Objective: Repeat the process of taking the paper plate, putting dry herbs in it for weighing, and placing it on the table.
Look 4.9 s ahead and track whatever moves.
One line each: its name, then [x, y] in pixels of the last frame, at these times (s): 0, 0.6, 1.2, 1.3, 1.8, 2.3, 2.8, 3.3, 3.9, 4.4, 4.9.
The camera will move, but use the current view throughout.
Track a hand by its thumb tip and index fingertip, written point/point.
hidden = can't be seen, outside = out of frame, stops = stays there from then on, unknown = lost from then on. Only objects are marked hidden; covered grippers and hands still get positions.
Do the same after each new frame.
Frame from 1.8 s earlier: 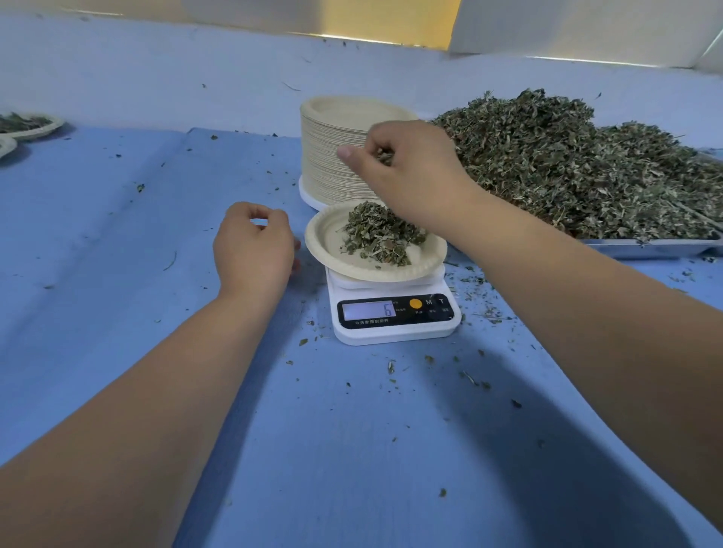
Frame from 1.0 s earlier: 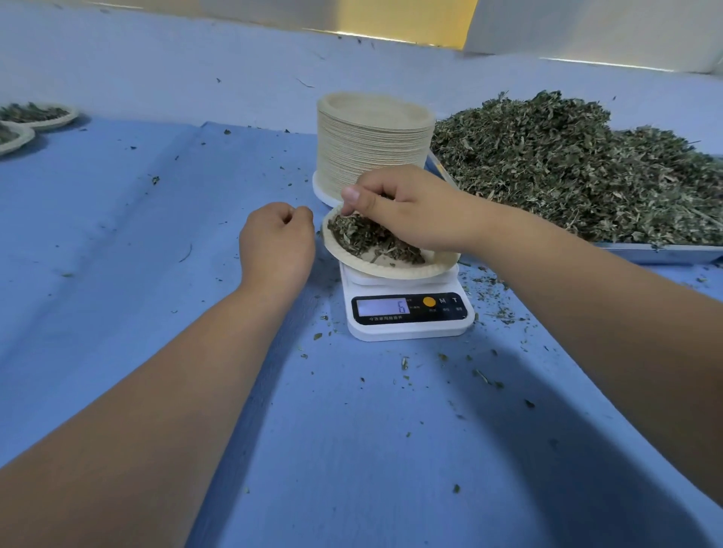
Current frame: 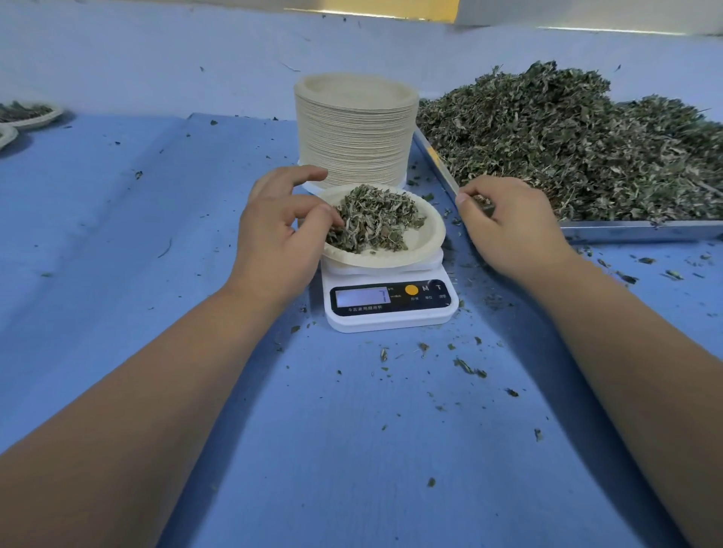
clump of dried herbs: hidden hidden [371, 204] [368, 201] [376, 177] [376, 149] [387, 173] [379, 184] [380, 190] hidden hidden
left hand: [321, 210]/[348, 226] [318, 203]/[328, 185] [293, 207]/[312, 195] [290, 206]/[311, 196] [293, 208]/[314, 201] [289, 211]/[308, 195] [293, 209]/[311, 195] stops
right hand: [463, 195]/[458, 202] [453, 195]/[449, 199] [349, 200]/[352, 194] [356, 195]/[353, 193] [376, 154]/[369, 153] [386, 128]/[377, 124] [397, 162]/[383, 149] [392, 162]/[382, 151] [390, 175]/[384, 165] [453, 117]/[448, 102] [490, 186]/[483, 188]

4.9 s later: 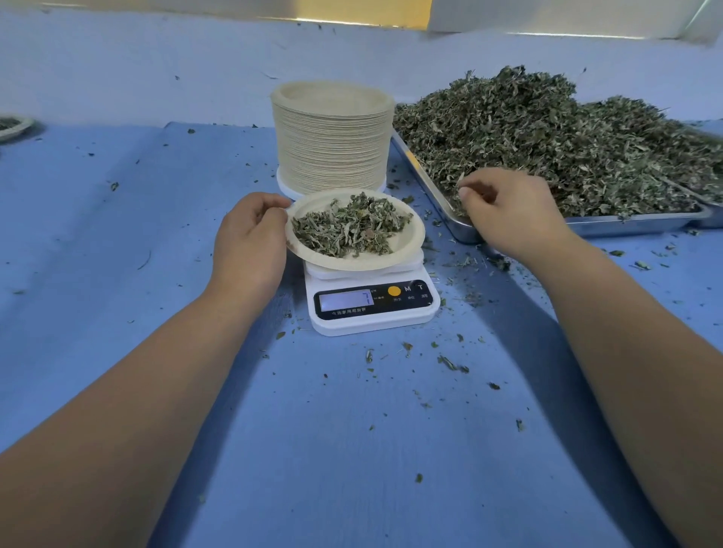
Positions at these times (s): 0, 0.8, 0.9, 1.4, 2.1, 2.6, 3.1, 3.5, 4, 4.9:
beige paper plate: [355, 229] [350, 227] [336, 225] [103, 260] outside outside outside outside hidden hidden
left hand: [275, 216]/[295, 204] [291, 191]/[294, 203] [277, 188]/[297, 204] outside unknown
right hand: [466, 187]/[459, 189] [404, 190]/[404, 207] [385, 195]/[390, 213] [82, 310]/[147, 275] unknown

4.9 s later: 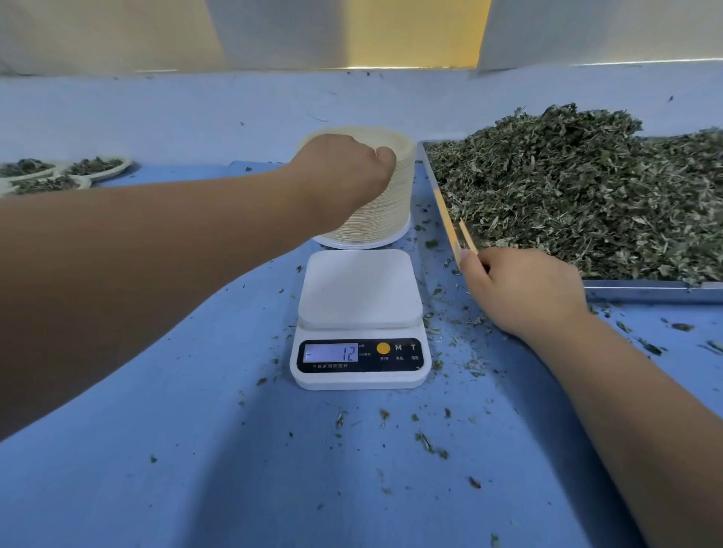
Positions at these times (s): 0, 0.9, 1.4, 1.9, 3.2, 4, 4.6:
beige paper plate: [359, 142] [394, 236] [364, 267] [356, 278] stops
left hand: [325, 178]/[364, 149] [319, 239]/[332, 231] [300, 269]/[294, 234] [265, 258]/[280, 239] [258, 249]/[271, 234] [258, 252]/[269, 233] [269, 251]/[283, 239]
right hand: [466, 245]/[491, 289] [439, 260]/[457, 194] [436, 277]/[407, 240] [464, 294]/[418, 253] [453, 200]/[467, 183] [471, 244]/[485, 268] [435, 240]/[464, 264]

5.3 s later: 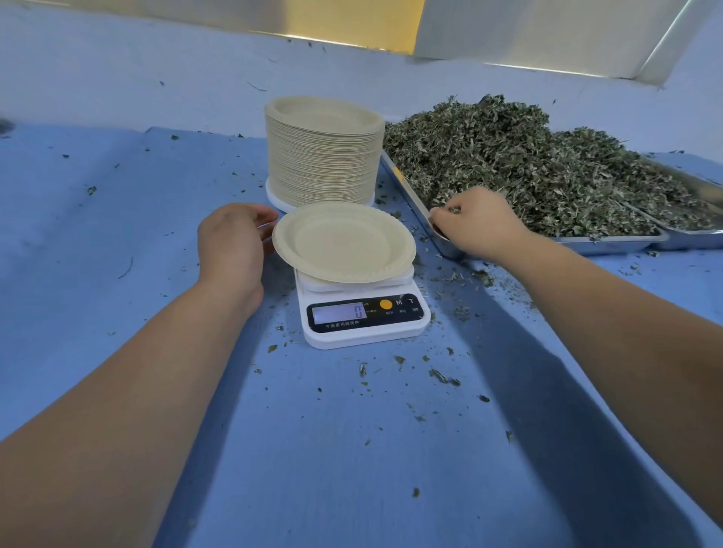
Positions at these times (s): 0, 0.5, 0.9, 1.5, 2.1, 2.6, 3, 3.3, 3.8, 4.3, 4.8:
handful of dried herbs: [447, 212] [457, 195] [397, 164] [337, 237] stops
left hand: [255, 223]/[269, 212] [253, 228]/[271, 214] [254, 228]/[273, 216] [256, 221]/[271, 213] [262, 222]/[279, 215] [262, 224]/[280, 215] stops
right hand: [437, 211]/[463, 227] [451, 170]/[478, 193] [386, 114]/[423, 141] [352, 206]/[355, 212] [452, 219]/[460, 238] [464, 230]/[480, 238] [437, 213]/[427, 210] [416, 209]/[433, 239] [433, 205]/[460, 231] [436, 175]/[463, 207] [347, 177]/[358, 205]

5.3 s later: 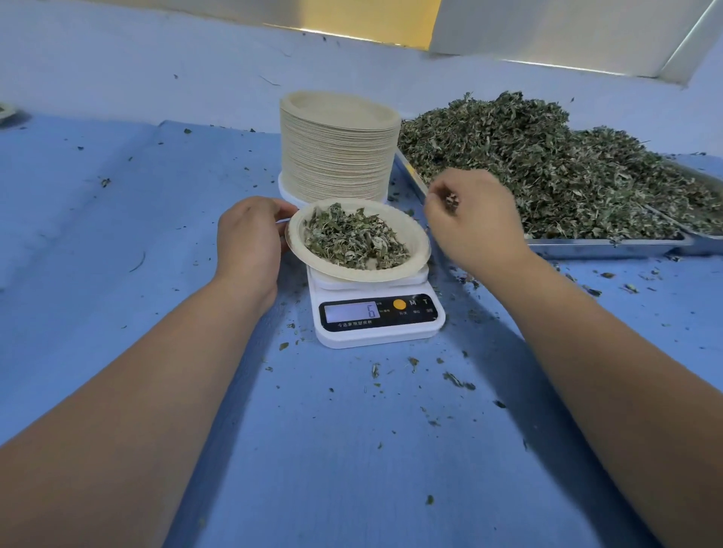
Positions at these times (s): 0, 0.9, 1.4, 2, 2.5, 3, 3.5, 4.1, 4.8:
beige paper plate: [358, 240] [358, 240] [358, 240] [358, 240] [358, 240] [358, 240] [358, 240] [351, 240] [130, 188]
handful of dried herbs: [348, 237] [348, 237] [348, 237] [348, 237] [348, 237] [348, 237] [348, 237] [343, 236] [130, 185]
pinch of dried herbs: hidden [483, 212] [487, 207] [491, 205] [399, 205] [411, 225] [411, 225] hidden hidden
left hand: [276, 222]/[296, 217] [280, 224]/[307, 215] [282, 223]/[309, 213] [278, 221]/[308, 212] [280, 223]/[310, 214] [279, 222]/[308, 214] [281, 223]/[304, 215] [296, 212]/[309, 200] [58, 195]/[78, 168]
right hand: [435, 195]/[430, 203] [460, 209]/[468, 207] [467, 203]/[478, 198] [477, 197]/[471, 190] [399, 196]/[386, 186] [418, 190]/[411, 179] [478, 196]/[463, 197] [411, 221]/[418, 241] [174, 186]/[180, 162]

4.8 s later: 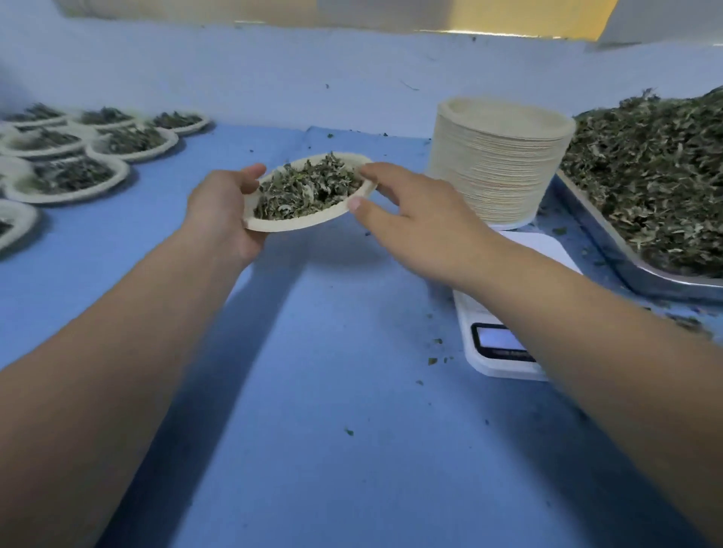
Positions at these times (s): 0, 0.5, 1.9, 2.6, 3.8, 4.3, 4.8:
beige paper plate: [308, 192] [227, 181] [232, 127] [240, 127] stops
handful of dried herbs: [305, 189] [224, 181] [233, 125] stops
left hand: [253, 195]/[267, 172] [171, 167]/[180, 173] [196, 173]/[204, 165] [217, 182]/[222, 184] [512, 137]/[541, 116] [504, 137]/[511, 144] [505, 132]/[509, 141]
right hand: [353, 194]/[354, 171] [243, 201]/[259, 186] [235, 135]/[267, 125] [237, 171]/[258, 157] [667, 230]/[665, 253] [641, 241]/[657, 284] [643, 240]/[666, 286]

